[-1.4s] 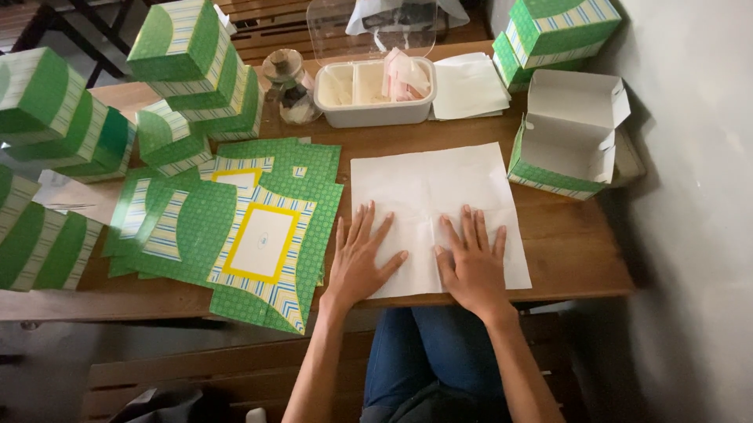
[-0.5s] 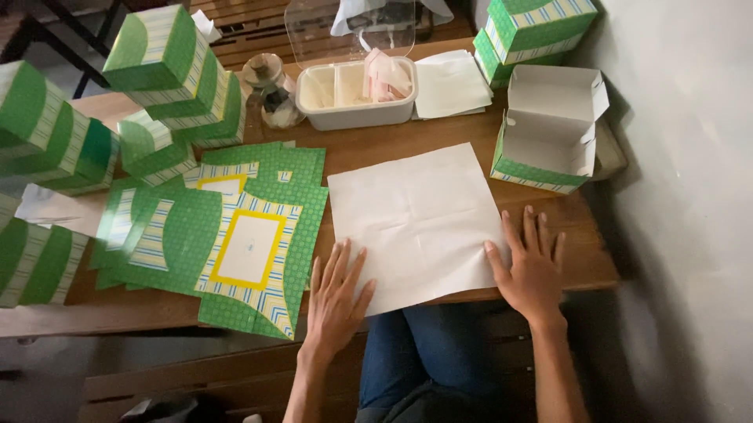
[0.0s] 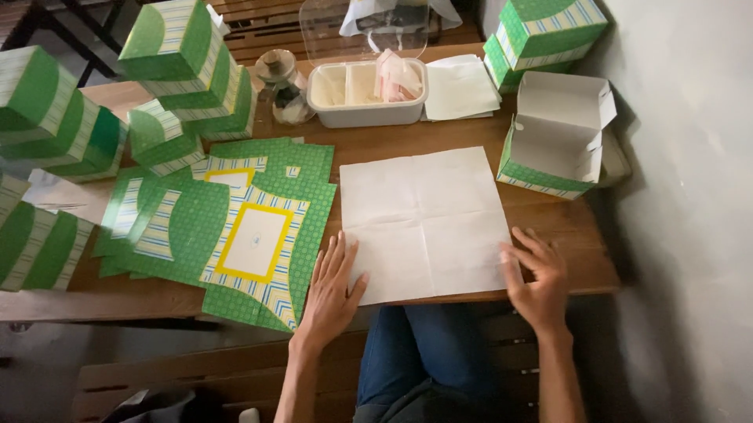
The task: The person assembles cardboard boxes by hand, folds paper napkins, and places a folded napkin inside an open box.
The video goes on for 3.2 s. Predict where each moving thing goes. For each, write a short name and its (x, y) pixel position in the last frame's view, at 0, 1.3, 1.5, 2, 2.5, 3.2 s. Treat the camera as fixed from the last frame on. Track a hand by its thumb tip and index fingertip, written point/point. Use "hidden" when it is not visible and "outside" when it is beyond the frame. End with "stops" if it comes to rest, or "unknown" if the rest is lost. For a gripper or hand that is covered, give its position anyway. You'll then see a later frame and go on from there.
white paper napkin: (424, 224) (417, 222) (417, 222) (417, 222) (417, 222) (412, 240)
left hand: (366, 277)/(358, 243) (392, 206)/(358, 174) (393, 205)/(359, 173) (383, 204)/(359, 172) (452, 274)/(444, 233) (345, 317)/(349, 305)
right hand: (503, 254)/(500, 246) (441, 177)/(453, 150) (423, 207)/(425, 177) (481, 240)/(493, 209) (480, 238)/(494, 207) (471, 317)/(474, 280)

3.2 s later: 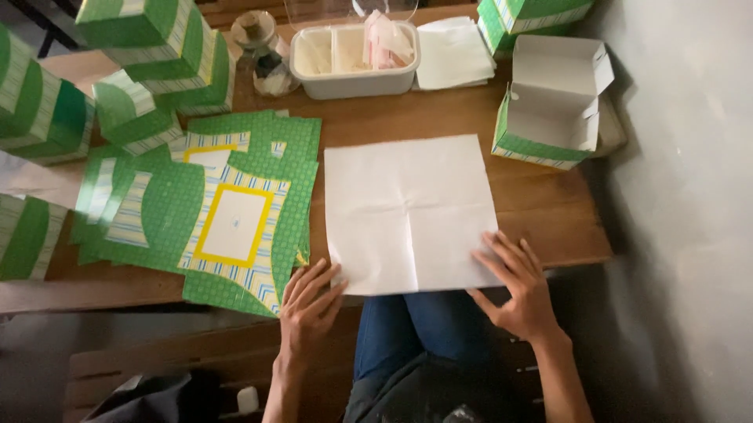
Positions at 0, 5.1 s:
white paper napkin: (409, 214) (400, 169)
right hand: (469, 289)/(473, 253) (476, 157)/(467, 134)

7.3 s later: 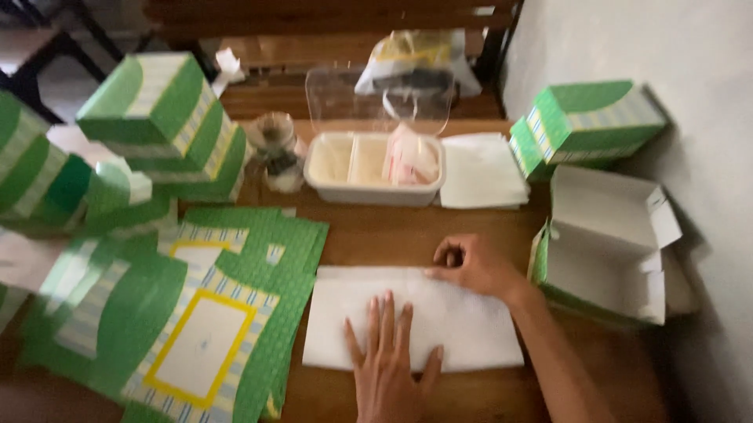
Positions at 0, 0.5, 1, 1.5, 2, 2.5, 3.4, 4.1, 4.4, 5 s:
left hand: (441, 348)/(409, 303) (440, 349)/(415, 304) (442, 352)/(416, 304) (443, 351)/(417, 302) (419, 350)/(416, 305) (419, 346)/(413, 305) (373, 368)/(350, 320) (375, 371)/(348, 321) outside/(457, 392) outside/(346, 377)
right hand: (425, 273)/(437, 268) (425, 273)/(439, 267) (425, 274)/(439, 269) (450, 238)/(443, 246) (428, 349)/(422, 307) (465, 359)/(478, 310) (391, 396)/(395, 342) (486, 401)/(494, 350) stops

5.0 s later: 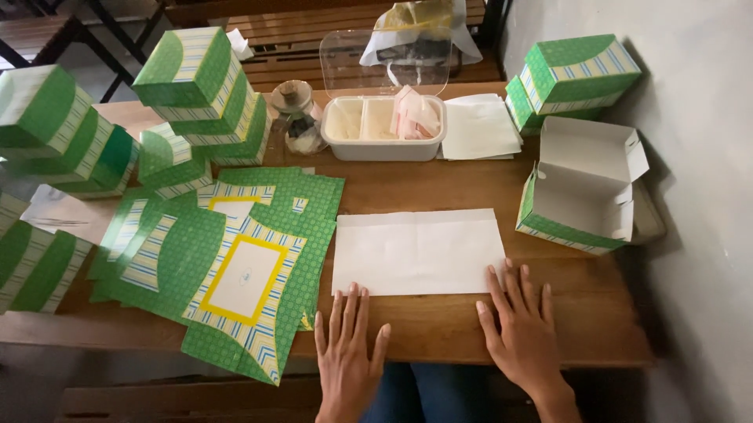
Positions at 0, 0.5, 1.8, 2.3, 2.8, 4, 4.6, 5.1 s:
left hand: (389, 329)/(365, 290) (386, 329)/(367, 291) (383, 257)/(361, 230) (361, 198)/(352, 187) (362, 187)/(361, 174) (393, 210)/(390, 174) (388, 199)/(391, 198) (386, 202)/(380, 186)
right hand: (480, 308)/(489, 268) (391, 339)/(383, 299) (435, 365)/(436, 338) (449, 288)/(426, 265) (441, 182)/(438, 171) (444, 191)/(442, 187) (445, 220)/(442, 208) (444, 226)/(443, 214)

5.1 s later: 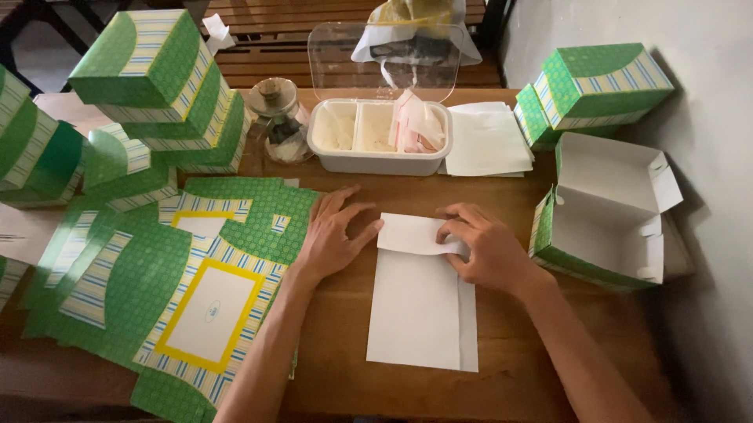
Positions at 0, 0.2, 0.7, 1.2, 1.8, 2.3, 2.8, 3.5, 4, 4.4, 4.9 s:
left hand: (379, 227)/(373, 207) (383, 237)/(374, 210) (383, 238)/(374, 208) (383, 237)/(374, 208) (383, 236)/(375, 209) (383, 234)/(374, 209) (385, 236)/(385, 218) stops
right hand: (447, 257)/(446, 244) (447, 258)/(446, 246) (450, 261)/(447, 246) (451, 254)/(448, 247) (452, 257)/(447, 253) (451, 257)/(445, 254) (450, 259)/(446, 255) (451, 258)/(447, 255) (429, 257)/(429, 249) (374, 252)/(383, 221) (402, 247)/(415, 220)

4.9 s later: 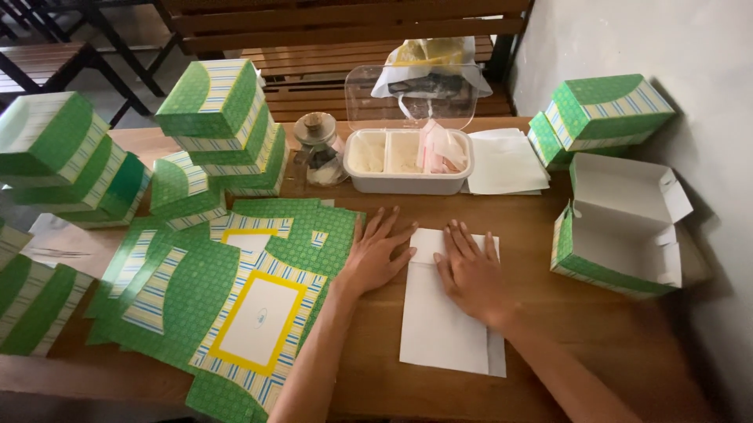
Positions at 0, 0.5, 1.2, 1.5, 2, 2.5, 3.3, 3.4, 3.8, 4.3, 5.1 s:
white paper napkin: (454, 301) (451, 301) (455, 299) (453, 296) (455, 300) (450, 279) (459, 280) (466, 281) (453, 272) (444, 287) (454, 332)
left hand: (414, 253)/(415, 232) (414, 253)/(417, 228) (416, 252)/(417, 226) (414, 253)/(415, 226) (412, 250)/(412, 231) (418, 241)/(413, 213) (422, 244)/(430, 228) (409, 238)/(429, 224) (419, 243)/(418, 222) (427, 245)/(426, 225) (450, 272)/(451, 267)
right hand: (434, 257)/(444, 233) (478, 259)/(483, 231) (516, 244)/(510, 221) (491, 244)/(487, 222) (479, 244)/(478, 223) (473, 245)/(509, 264) (481, 242)/(482, 238) (485, 245)/(481, 234) (509, 241)/(488, 206) (469, 259)/(466, 257) (461, 273)/(456, 271)

